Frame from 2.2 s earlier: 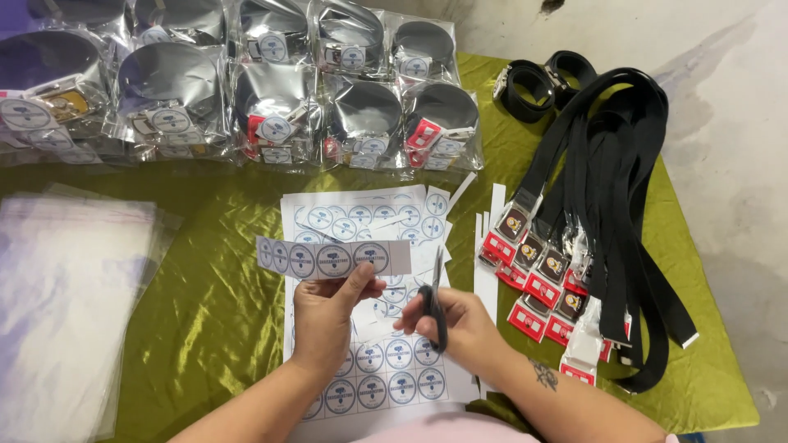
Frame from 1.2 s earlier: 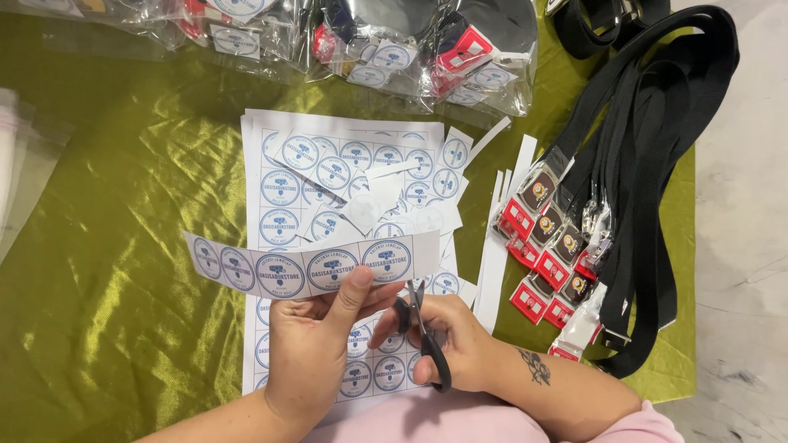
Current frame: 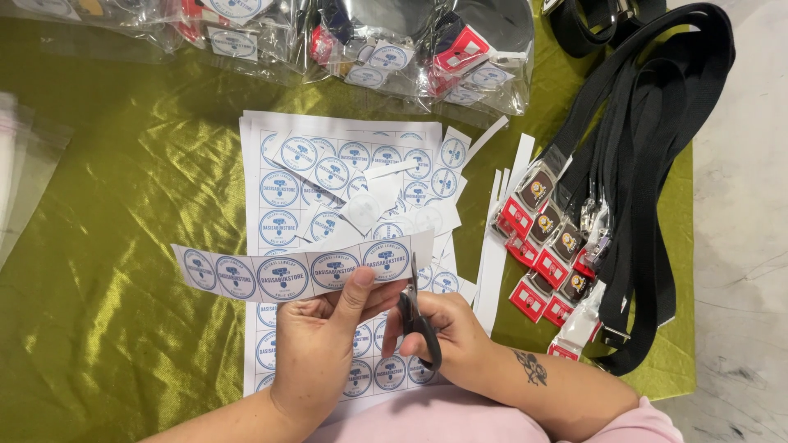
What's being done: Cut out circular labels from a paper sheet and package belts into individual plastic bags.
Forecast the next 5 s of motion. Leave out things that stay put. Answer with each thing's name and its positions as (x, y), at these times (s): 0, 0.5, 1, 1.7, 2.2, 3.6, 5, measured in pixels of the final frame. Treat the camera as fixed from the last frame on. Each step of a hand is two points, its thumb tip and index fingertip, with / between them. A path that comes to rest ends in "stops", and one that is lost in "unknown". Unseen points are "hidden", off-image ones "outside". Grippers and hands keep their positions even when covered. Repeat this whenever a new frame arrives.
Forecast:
black-handled scissors: (416, 314) (423, 306) (424, 303) (477, 262) (413, 311) (417, 302) (438, 280)
paper strip of round labels: (305, 273) (306, 277) (305, 277) (356, 262) (319, 257) (341, 267) (328, 233)
left hand: (366, 274)/(391, 284) (380, 281)/(400, 293) (382, 280)/(400, 290) (385, 271)/(393, 276) (367, 261)/(371, 265) (386, 273)/(388, 282) (355, 244)/(359, 259)
right hand: (407, 344)/(389, 346) (415, 341)/(390, 324) (411, 332)/(380, 317) (436, 270)/(440, 280) (417, 350)/(376, 334) (414, 332)/(380, 310) (430, 313)/(402, 293)

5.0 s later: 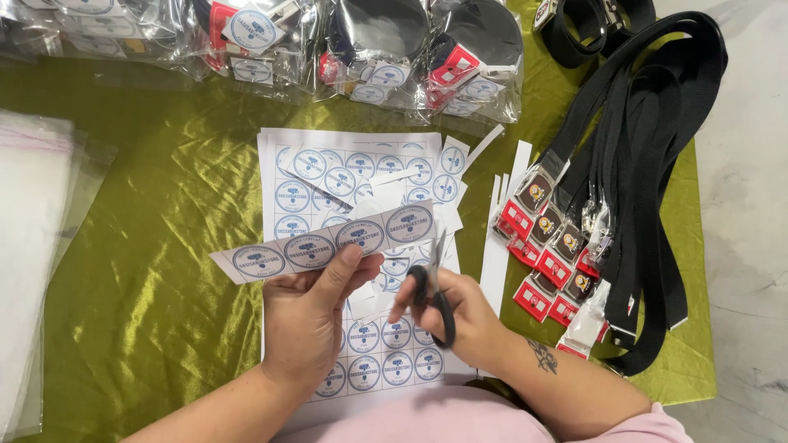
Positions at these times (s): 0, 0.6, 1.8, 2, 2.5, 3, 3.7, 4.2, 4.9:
black-handled scissors: (435, 287) (419, 309) (420, 300) (420, 300) (469, 265) (416, 311) (416, 313) (412, 303) (418, 300)
paper strip of round labels: (330, 244) (355, 260) (342, 273) (341, 273) (372, 271) (351, 247) (375, 259) (369, 255) (362, 266)
left hand: (355, 253)/(360, 268) (376, 266)/(388, 286) (388, 275)/(392, 307) (389, 274)/(398, 300) (397, 281)/(399, 277) (360, 258)/(362, 255) (381, 268)/(391, 277) (378, 268)/(385, 268) (387, 275)/(393, 277)
right hand: (426, 317)/(402, 300) (416, 340)/(387, 321) (412, 327)/(386, 325) (406, 321)/(395, 341) (427, 277)/(437, 285) (416, 343)/(386, 325) (415, 342)/(387, 323) (403, 333)/(393, 340) (409, 324)/(386, 326)

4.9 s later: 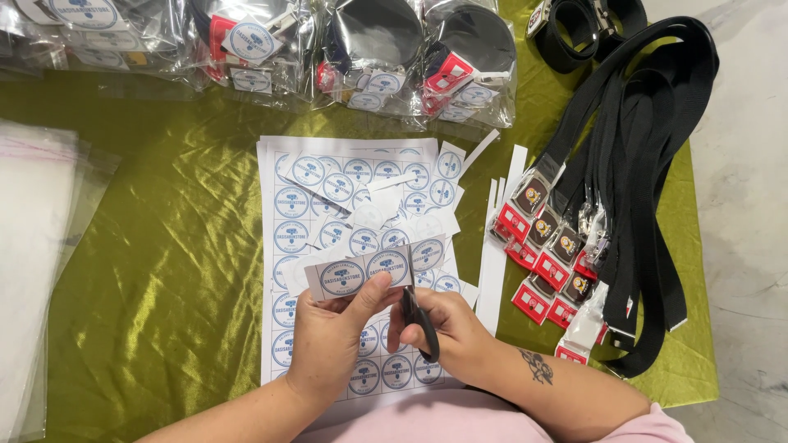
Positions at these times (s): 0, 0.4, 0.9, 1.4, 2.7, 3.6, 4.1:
black-handled scissors: (415, 306) (414, 305) (468, 264) (408, 325) (407, 311) (426, 291) (461, 270)
paper strip of round labels: (359, 273) (359, 273) (396, 262) (385, 254) (393, 263) (363, 260) (400, 282)
left hand: (384, 281)/(390, 283) (384, 280)/(389, 283) (380, 271)/(379, 280) (367, 271)/(371, 272) (376, 279)/(381, 284) (379, 266)/(355, 276) (401, 292)/(394, 298)
right hand: (406, 330)/(384, 332) (400, 328)/(398, 333) (432, 272)/(435, 277) (407, 361)/(383, 335) (399, 339)/(395, 340) (410, 314)/(404, 321) (423, 283)/(426, 283)

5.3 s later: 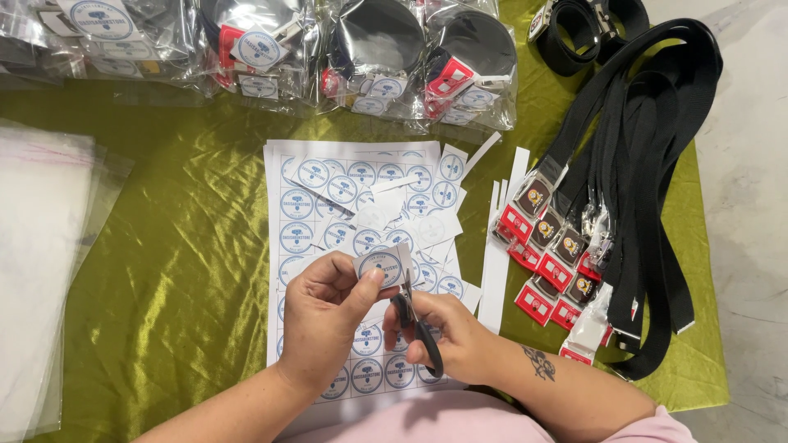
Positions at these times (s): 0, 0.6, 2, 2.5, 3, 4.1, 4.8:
black-handled scissors: (412, 319) (414, 315) (451, 254) (457, 273) stops
black belt with wrapped buckle: hidden hidden hidden hidden hidden (601, 164) (545, 137)
left hand: (376, 274)/(353, 296) (376, 274)/(359, 293) (416, 288)/(434, 300) unknown
right hand: (412, 352)/(390, 334) (397, 342)/(403, 343) (439, 276)/(444, 262) (456, 274)/(463, 250) (560, 197)/(576, 185) (653, 148)/(665, 119) (460, 298)/(438, 257)

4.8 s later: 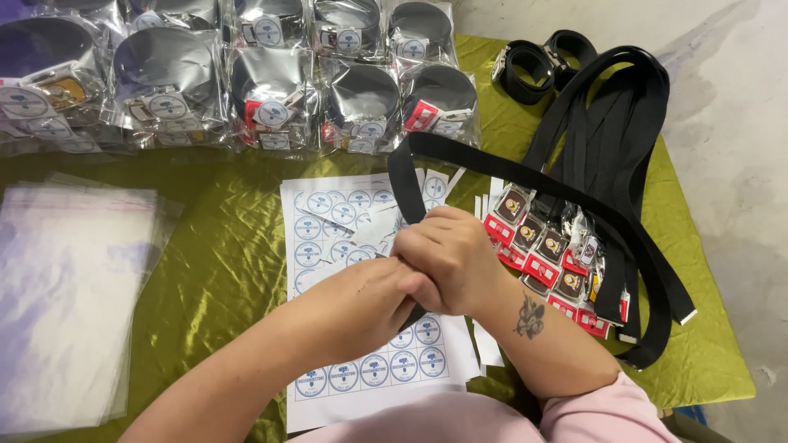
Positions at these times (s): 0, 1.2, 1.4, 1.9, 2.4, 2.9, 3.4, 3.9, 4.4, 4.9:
black belt with wrapped buckle: (474, 158) (393, 247) (393, 251) (405, 206) (468, 236) (470, 264) (474, 320) (452, 318) (421, 264) (399, 261)
left hand: (420, 297)/(429, 314) (275, 222)/(292, 238) (308, 219)/(312, 210) (241, 206)/(259, 197) (174, 190)/(202, 202) (311, 261)/(323, 249) (369, 319)/(384, 323) (385, 309)/(396, 317) (409, 340)/(400, 315) (276, 247)/(245, 201)
right hand: (411, 284)/(408, 264) (430, 255)/(445, 249) (418, 259)/(435, 256) (499, 212)/(512, 223) (741, 227)/(714, 246) (605, 187)/(598, 198) (495, 210)/(510, 214) (458, 277)/(451, 270) (439, 324)/(430, 315) (447, 297)/(439, 293)

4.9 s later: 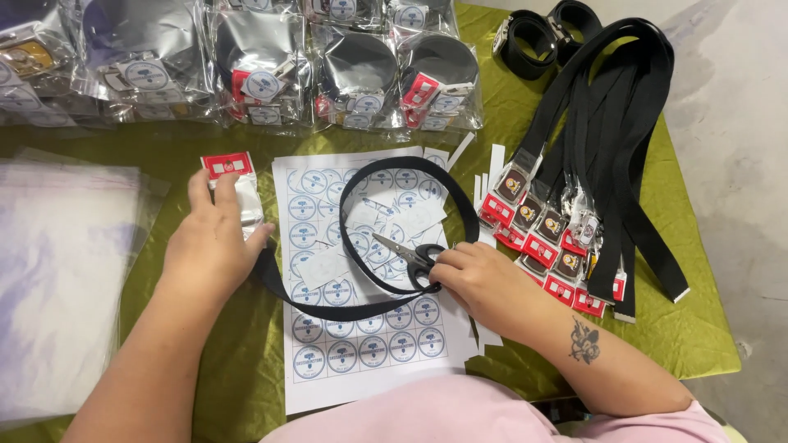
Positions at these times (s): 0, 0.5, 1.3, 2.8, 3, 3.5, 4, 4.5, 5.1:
black belt with wrapped buckle: (394, 246) (392, 244) (360, 225) (355, 261) (359, 259) (353, 269) (348, 252) (347, 244) (335, 239)
left hand: (265, 232)/(230, 185) (211, 212)/(214, 149) (243, 236)/(270, 192) (282, 251)/(291, 195) (271, 243)/(287, 192) (241, 244)/(253, 179) (263, 243)/(274, 202) (224, 221)/(228, 173) (293, 231)/(291, 195)
right hand: (443, 283)/(436, 279) (452, 284)/(443, 281) (418, 219)/(425, 217) (324, 330)/(331, 286) (371, 318)/(348, 309) (407, 302)/(399, 305) (362, 303)/(356, 293) (395, 269)/(389, 273) (367, 221)/(358, 218)

